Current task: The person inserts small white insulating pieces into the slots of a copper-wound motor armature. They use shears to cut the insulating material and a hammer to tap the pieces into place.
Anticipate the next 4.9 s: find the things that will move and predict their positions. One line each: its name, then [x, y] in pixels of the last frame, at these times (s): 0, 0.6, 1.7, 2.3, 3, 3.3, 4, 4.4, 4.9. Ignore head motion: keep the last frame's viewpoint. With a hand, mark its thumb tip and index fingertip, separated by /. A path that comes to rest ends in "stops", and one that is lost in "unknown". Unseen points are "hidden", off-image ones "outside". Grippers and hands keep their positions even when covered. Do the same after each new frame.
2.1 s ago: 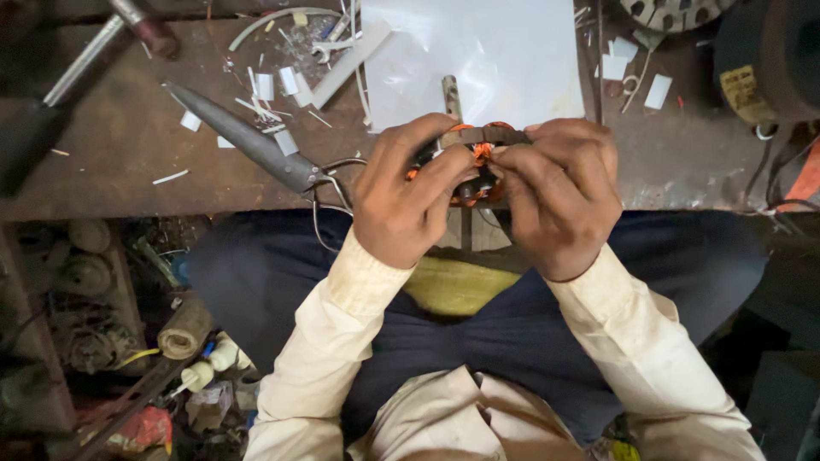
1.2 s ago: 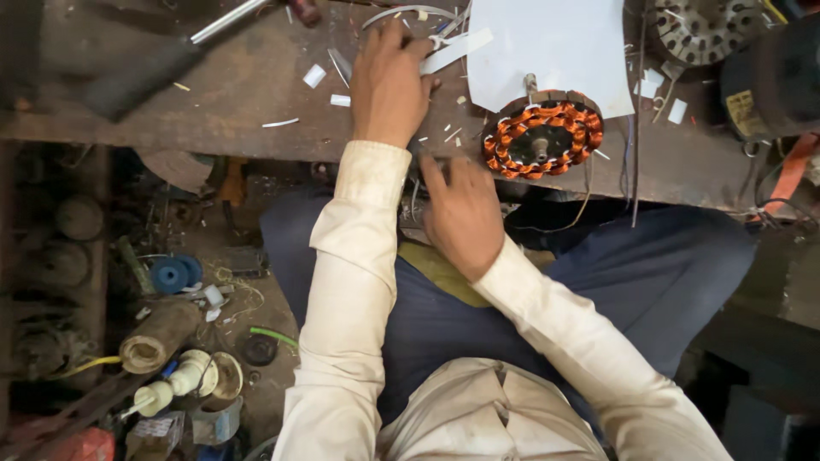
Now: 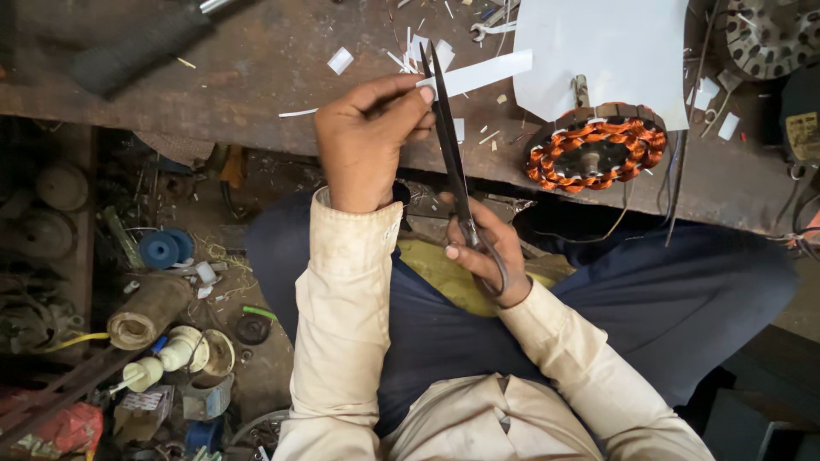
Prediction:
large metal shears: [456, 177] [452, 176] [461, 94] stops
white insulating strip: [477, 76] [471, 80] [529, 58] stops
small white insulating piece: hidden hidden hidden [639, 232] [638, 233] [665, 244] [632, 228] [623, 228] [667, 183]
left hand: [421, 93]/[417, 79] [420, 100]/[418, 88] [503, 151]/[492, 145] [631, 237]/[631, 221] [639, 227]/[637, 221] [645, 235]/[647, 227] [621, 227]/[625, 218] [619, 223]/[621, 216] [582, 145]/[581, 102]
right hand: [446, 254]/[445, 197] [449, 255]/[447, 202] [516, 187]/[547, 148] [635, 231]/[660, 228] [637, 237]/[644, 227] [667, 249]/[676, 242] [632, 229]/[656, 228] [623, 231]/[641, 222] [670, 190]/[675, 187]

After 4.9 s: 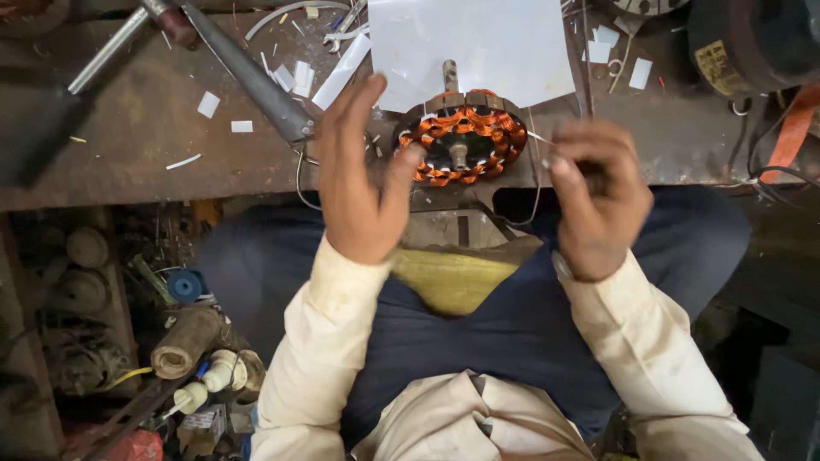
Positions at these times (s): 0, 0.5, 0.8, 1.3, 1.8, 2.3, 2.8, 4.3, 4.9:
copper-wound motor armature: [459, 140] [476, 143] [483, 175] [487, 161] [468, 161] [480, 153] [476, 158] [472, 185] [481, 185]
small white insulating piece: [547, 163] [580, 143] [576, 158] [579, 156] [568, 155] [545, 142] [536, 150] [487, 213] [490, 205]
left hand: [414, 146]/[389, 104] [392, 109]/[388, 71] [412, 143]/[409, 104] [421, 146]/[411, 96] [453, 158]/[422, 94] [474, 169]/[453, 122] [478, 172]/[450, 142] [467, 210]/[464, 212] [478, 210]/[479, 212]
right hand: [550, 170]/[557, 165] [601, 136]/[593, 134] [600, 149]/[592, 145] [601, 146]/[596, 147] [589, 149]/[581, 140] [568, 132]/[577, 121] [543, 155]/[556, 157] [492, 216]/[495, 215] [499, 216]/[500, 209]

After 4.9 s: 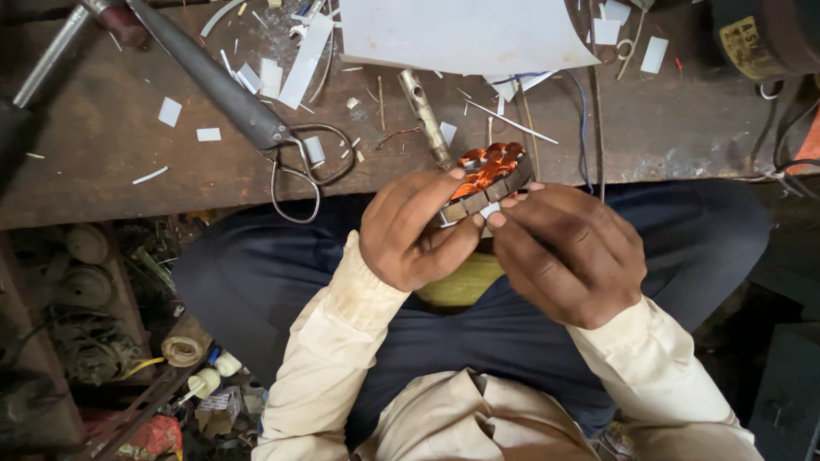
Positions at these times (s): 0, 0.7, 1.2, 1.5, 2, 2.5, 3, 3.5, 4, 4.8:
copper-wound motor armature: [479, 187] [485, 188] [457, 194] [450, 209] [452, 219] [461, 218] [470, 222] [471, 223] stops
small white insulating piece: [489, 210] [495, 213] [458, 219] [434, 235] [435, 247] [461, 248] [472, 253] [473, 255] hidden hidden
left hand: [477, 211]/[476, 220] [478, 217]/[477, 229] [462, 235]/[418, 199] [446, 239]/[417, 202] [441, 245]/[422, 214] [463, 262]/[445, 213] [475, 270]/[459, 222] [469, 262]/[462, 228] [475, 276]/[476, 229] [481, 283]/[482, 236]
right hand: [500, 220]/[500, 218] [513, 227]/[501, 215] [492, 221]/[522, 178] [473, 238]/[499, 189] [474, 248]/[510, 210] [479, 255]/[517, 206] [481, 262]/[529, 215] [482, 263]/[532, 219] [486, 264]/[537, 221] [483, 275]/[530, 242]

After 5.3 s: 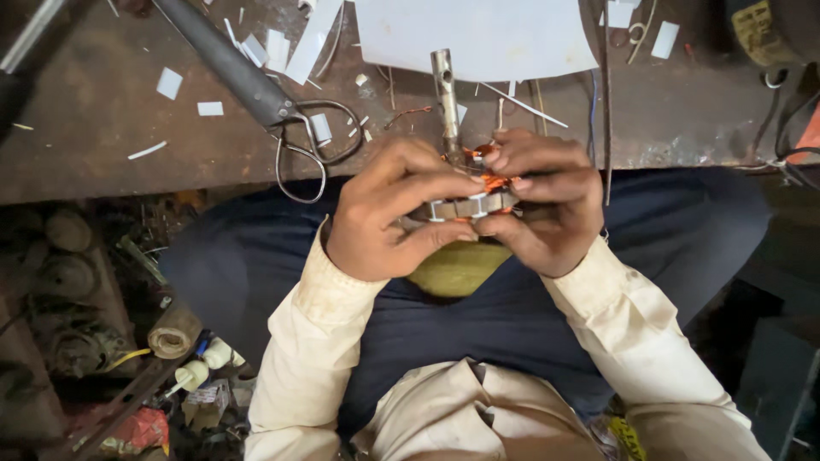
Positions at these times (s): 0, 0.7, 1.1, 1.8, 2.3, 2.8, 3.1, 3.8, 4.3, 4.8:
copper-wound motor armature: [471, 195] [448, 177] [447, 179] [431, 141] [432, 121] [434, 101] [435, 90] [427, 103] [430, 124] [435, 111]
left hand: [477, 234]/[476, 183] [447, 216]/[449, 151] [449, 216]/[454, 153] [441, 169]/[429, 151] outside [515, 8]/outside [411, 111]/[446, 104] [415, 118]/[405, 109] [427, 144]/[413, 132] [417, 128]/[415, 116]
right hand: [484, 237]/[528, 191] [470, 183]/[496, 185] [469, 189]/[488, 187] [447, 182]/[453, 156] [401, 106]/[392, 63] [410, 151]/[404, 116] [472, 119]/[483, 98] [451, 118]/[457, 112] [454, 146]/[459, 138] [460, 135]/[461, 127]

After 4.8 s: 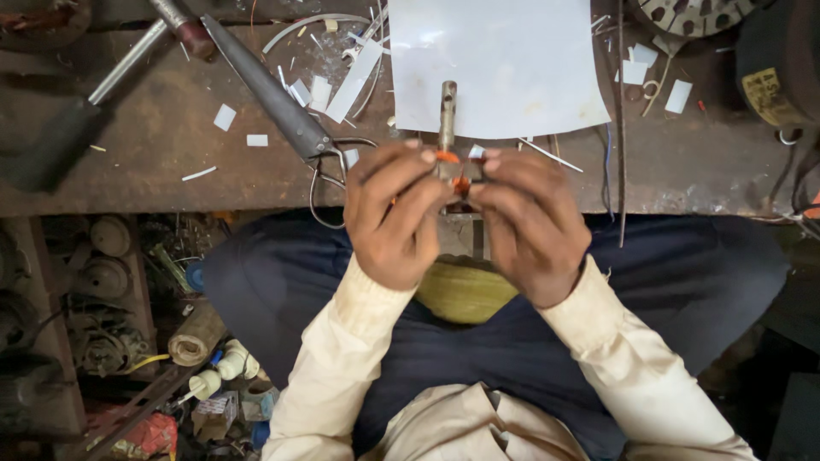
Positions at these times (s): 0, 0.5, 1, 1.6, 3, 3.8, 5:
copper-wound motor armature: [456, 173] [448, 152] stops
large metal shears: [305, 136] [305, 136] [266, 153] [466, 304] [453, 269] [361, 202] [359, 201]
white insulating strip: [354, 82] [354, 82] [354, 82] [354, 82] [303, 94] [346, 106] [356, 129]
left hand: [439, 188]/[439, 181] [359, 160]/[305, 114] [211, 127]/[193, 116] [341, 158]/[299, 111] [287, 130]/[263, 131] [289, 146]/[282, 129] [280, 138]/[269, 120]
right hand: [478, 196]/[480, 192] [474, 217]/[463, 207] [305, 193]/[294, 156] [457, 362]/[480, 291] [461, 340]/[471, 280] [368, 284]/[367, 224] [358, 264]/[361, 209]

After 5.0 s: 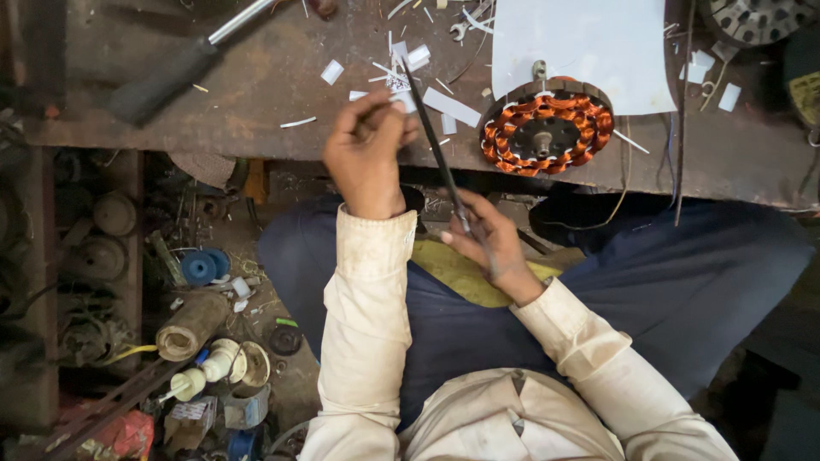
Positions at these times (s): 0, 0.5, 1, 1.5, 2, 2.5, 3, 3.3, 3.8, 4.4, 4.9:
copper-wound motor armature: [546, 128] [546, 128] [546, 128] [546, 128] [546, 128] [546, 128] [546, 128] [546, 128] [546, 128] [560, 131] [567, 163]
large metal shears: [447, 177] [381, 111] [410, 118] stops
small white insulating piece: [402, 101] [352, 97] [572, 198] [601, 191] [610, 198] [617, 192] [622, 204] [607, 201] [614, 194] [598, 116] [591, 167]
left hand: [398, 107]/[388, 92] [352, 104]/[339, 96] [558, 201]/[557, 188] [585, 187]/[586, 181] [599, 197]/[597, 188] [617, 203]/[614, 174] [612, 209]/[619, 192] [595, 198]/[596, 191] [608, 195]/[607, 181] [578, 135]/[579, 107] [572, 173]/[570, 163]
right hand: [438, 237]/[442, 187] [414, 162]/[410, 113] [586, 204]/[606, 185] [608, 200]/[630, 184] [607, 215]/[626, 193] [636, 195]/[640, 181] [624, 209]/[642, 203] [612, 210]/[631, 190] [608, 208]/[628, 188] [610, 132]/[614, 113] [598, 175]/[608, 166]

